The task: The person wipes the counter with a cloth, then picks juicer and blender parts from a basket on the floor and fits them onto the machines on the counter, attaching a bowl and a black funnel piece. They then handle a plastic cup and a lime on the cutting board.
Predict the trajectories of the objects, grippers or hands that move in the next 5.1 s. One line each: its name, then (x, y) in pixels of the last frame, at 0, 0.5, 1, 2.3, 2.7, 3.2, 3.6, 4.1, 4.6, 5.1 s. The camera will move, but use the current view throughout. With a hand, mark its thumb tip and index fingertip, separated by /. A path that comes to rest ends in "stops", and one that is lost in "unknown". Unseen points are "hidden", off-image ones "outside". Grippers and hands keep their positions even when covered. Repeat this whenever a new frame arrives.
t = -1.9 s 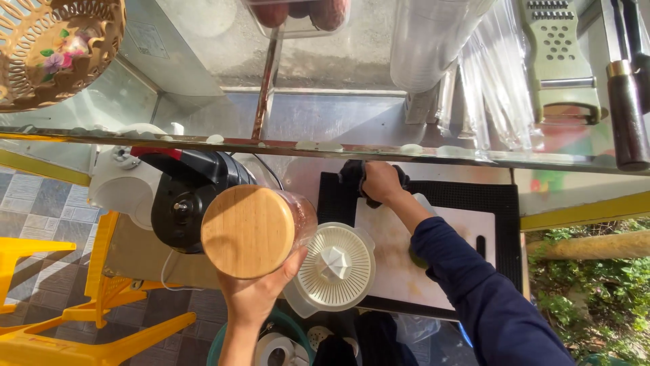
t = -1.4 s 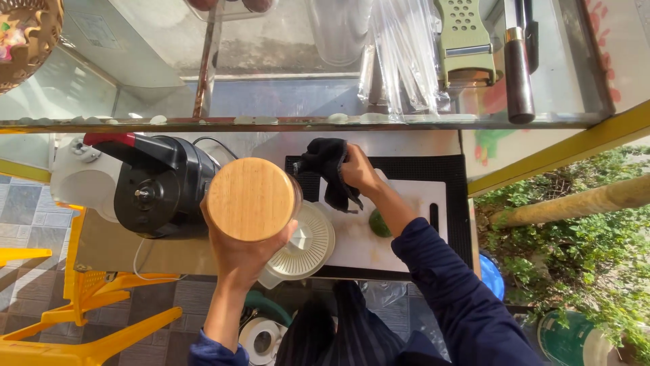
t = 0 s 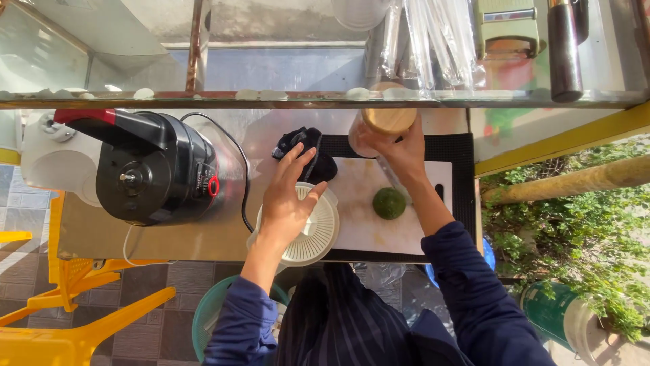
glass jar with wooden lid: (384, 122) (398, 111) (392, 122) stops
black cloth: (308, 153) (308, 153) (289, 159) (378, 142) (380, 140) (370, 151) (369, 145) (367, 132) (369, 132) (360, 141)
white drink carton: (386, 59) (386, 59) (386, 59) (386, 59) (386, 59) (345, 94) (296, 76) (289, 120) (290, 120) (282, 123)
left hand: (325, 186)/(312, 149) (293, 207)/(285, 183) (288, 207)/(283, 190) (313, 192)/(318, 187) (354, 128)/(332, 90) (377, 96)/(346, 54) (335, 108)/(307, 70) (304, 131)/(287, 91) (304, 134)/(283, 103) (300, 136)/(279, 98)
right hand: (362, 140)/(392, 104) (386, 106)/(416, 93) (298, 175)/(285, 155) (352, 102)/(361, 89) (336, 109)/(346, 93) (327, 120)/(331, 110) (331, 108)/(336, 97) (331, 93)/(336, 87) (334, 97)/(341, 90) (325, 105)/(326, 100)

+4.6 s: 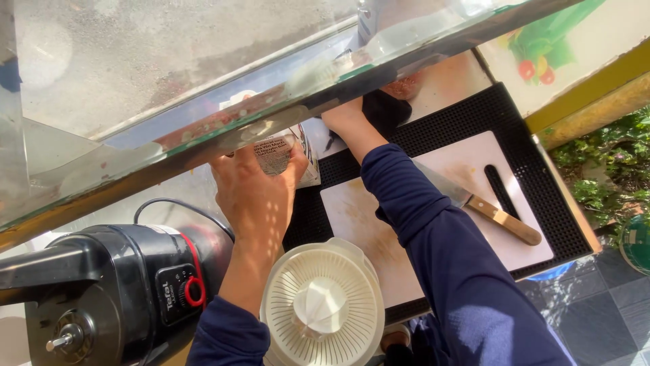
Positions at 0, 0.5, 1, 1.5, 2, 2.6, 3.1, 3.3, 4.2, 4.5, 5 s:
glass jar with wooden lid: (403, 87) (403, 87) (403, 87) (403, 87) (403, 87) (403, 87) (403, 87) (403, 87) (439, 79) (383, 116) (321, 123)
black cloth: (382, 110) (375, 129) (377, 128) (327, 123) (318, 130) (319, 141) (462, 123) (466, 126) (453, 132) stops
white drink carton: (272, 142) (267, 147) (270, 147) (287, 164) (275, 149) (228, 141) (329, 78) (362, 54) (366, 60) (376, 46) (343, 54)
left hand: (298, 149)/(251, 118) (295, 153)/(241, 111) (294, 155)/(241, 110) (286, 165)/(225, 122) (261, 178)/(223, 153) (247, 167)/(200, 134) (326, 72)/(264, 32) (352, 58)/(314, 20) (354, 85)/(338, 75) (326, 103)/(317, 90) (274, 228)/(263, 199)
right hand: (315, 91)/(319, 80) (308, 104)/(306, 99) (327, 148)/(323, 132) (280, 144)/(270, 138) (279, 153)/(271, 140) (296, 161)/(277, 157) (410, 133)/(409, 134) (420, 122)/(423, 104) (409, 80)/(430, 56) (372, 139)/(403, 83) (308, 161)/(331, 108)

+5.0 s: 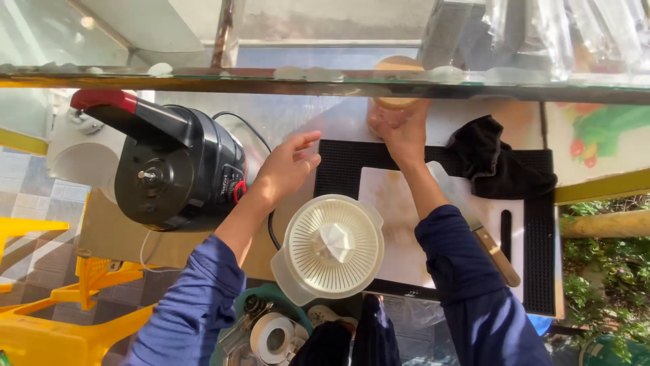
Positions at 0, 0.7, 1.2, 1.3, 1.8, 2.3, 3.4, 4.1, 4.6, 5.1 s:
glass jar with wooden lid: (394, 97) (401, 114) stops
cream plastic citrus juicer: (331, 246) (309, 240) (271, 225) (268, 230) (276, 239) (226, 277) stops
white juicer bowl: (276, 339) (276, 339) (276, 339) (276, 339) (276, 339) (276, 339) outside outside outside (146, 201)
left hand: (316, 161)/(317, 134) (256, 214)/(301, 215) (230, 218)/(268, 206) (220, 227)/(261, 209) (235, 244)/(264, 232) (211, 275)/(190, 255) outside outside outside (93, 291)/(82, 273)
right hand: (369, 121)/(410, 87) (361, 209)/(353, 210) (304, 171)/(291, 180) (307, 174)/(294, 184) (307, 185)/(302, 187) (201, 264)/(177, 256) outside outside outside (108, 186)/(111, 150)

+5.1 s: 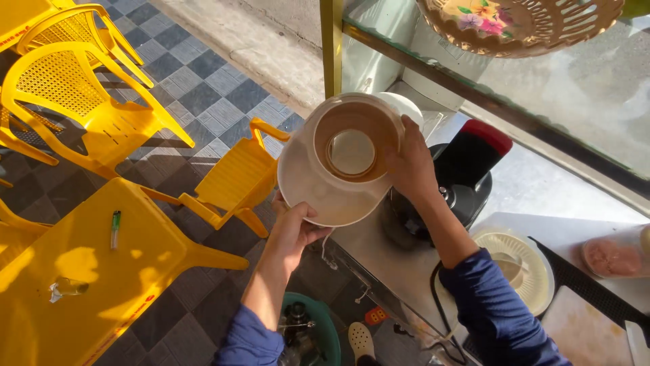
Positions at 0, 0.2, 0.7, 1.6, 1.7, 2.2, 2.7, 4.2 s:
white juicer bowl: (340, 161) (369, 128) (361, 136) hidden hidden hidden hidden (377, 171)
metal juicer filter basket: outside outside outside outside outside outside (187, 362) (396, 137)
left hand: (312, 209)/(291, 185) (347, 162)/(327, 149) (336, 143)/(323, 144) outside outside outside outside/(215, 353) (360, 140)/(380, 160)
right hand: (384, 141)/(400, 117) (411, 109)/(416, 79) (400, 121)/(406, 98) (248, 358)/(235, 348) outside/(254, 365) outside/(244, 356) outside/(257, 365) (391, 160)/(419, 125)

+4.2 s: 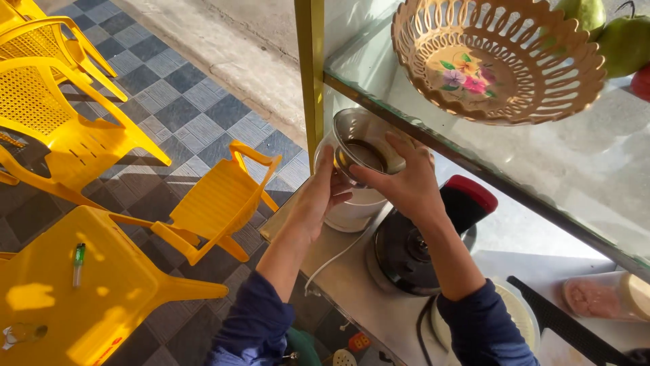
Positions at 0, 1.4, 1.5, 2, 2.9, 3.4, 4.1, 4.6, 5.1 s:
white juicer bowl: (345, 183) (347, 160) (345, 160) (340, 167) (367, 232) stops
metal juicer filter basket: (364, 147) (347, 111) (407, 213) stops
left hand: (326, 151)/(350, 170) (323, 179)/(301, 143) (319, 161)/(285, 150) (319, 212)/(308, 213) (220, 274)/(217, 259) outside outside outside (300, 325)/(263, 279)
right hand: (355, 173)/(388, 136) (365, 117)/(369, 103) (381, 110)/(407, 97) (378, 114)/(382, 115) (209, 242)/(208, 220) outside outside outside (388, 352)/(417, 303)

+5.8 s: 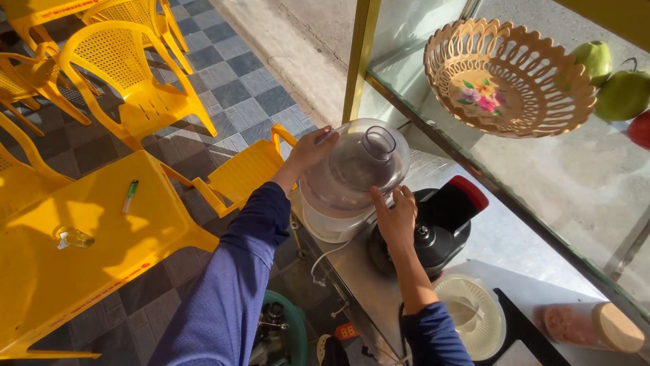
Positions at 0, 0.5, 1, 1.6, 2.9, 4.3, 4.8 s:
left hand: (337, 137)/(329, 130) (326, 144)/(323, 139) (330, 131)/(326, 133) (348, 128)/(335, 113) (336, 131)/(325, 115) (333, 111)/(325, 107) (317, 112)/(344, 138)
right hand: (373, 190)/(396, 188) (368, 189)/(391, 183) (364, 190)/(386, 178) (380, 204)/(380, 181) (387, 144)/(395, 133) (341, 183)/(390, 186) (349, 191)/(396, 194)

